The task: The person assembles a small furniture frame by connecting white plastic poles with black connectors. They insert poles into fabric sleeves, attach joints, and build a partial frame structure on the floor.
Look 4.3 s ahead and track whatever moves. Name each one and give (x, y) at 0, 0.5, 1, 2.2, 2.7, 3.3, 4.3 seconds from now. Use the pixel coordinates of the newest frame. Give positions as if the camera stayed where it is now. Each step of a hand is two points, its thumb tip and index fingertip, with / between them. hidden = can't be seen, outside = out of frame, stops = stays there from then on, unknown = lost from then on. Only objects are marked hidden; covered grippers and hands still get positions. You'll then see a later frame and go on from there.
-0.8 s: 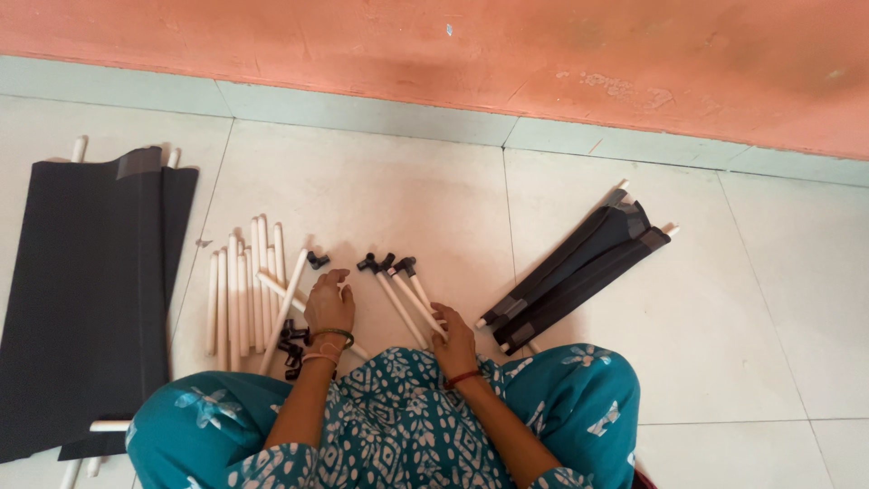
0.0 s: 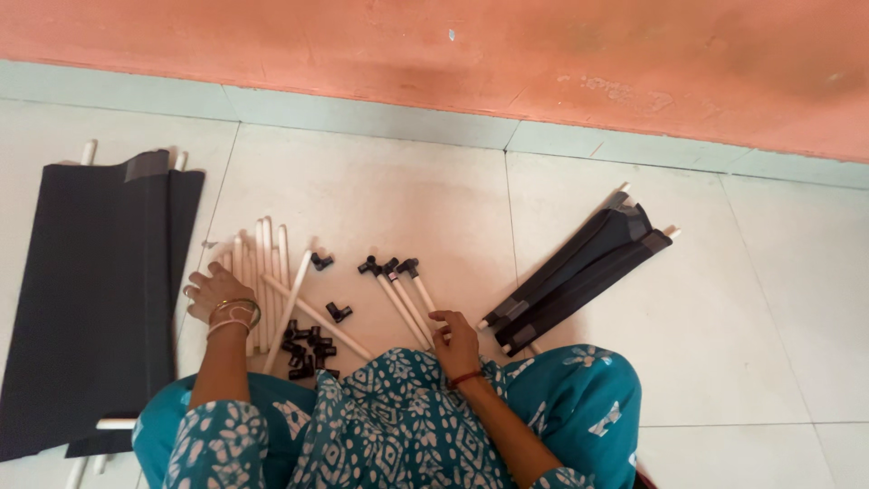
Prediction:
white plastic pole: hidden hidden hidden (412, 327) (409, 297) (413, 293) (420, 296)
black plastic corner connector: (322, 261) (322, 261) (322, 261) (322, 261) (322, 261) (320, 279) (355, 261)
left hand: (243, 290)/(212, 274) (246, 300)/(210, 289) (244, 305)/(208, 296) (411, 345)/(409, 331) (344, 287)/(349, 259) (328, 295)/(328, 291) (354, 275)/(353, 250)
right hand: (437, 333)/(431, 316) (436, 332)/(431, 316) (434, 331)/(430, 316) (422, 328)/(420, 315) (437, 316)/(430, 310) (444, 311)/(432, 308) (446, 307)/(432, 306)

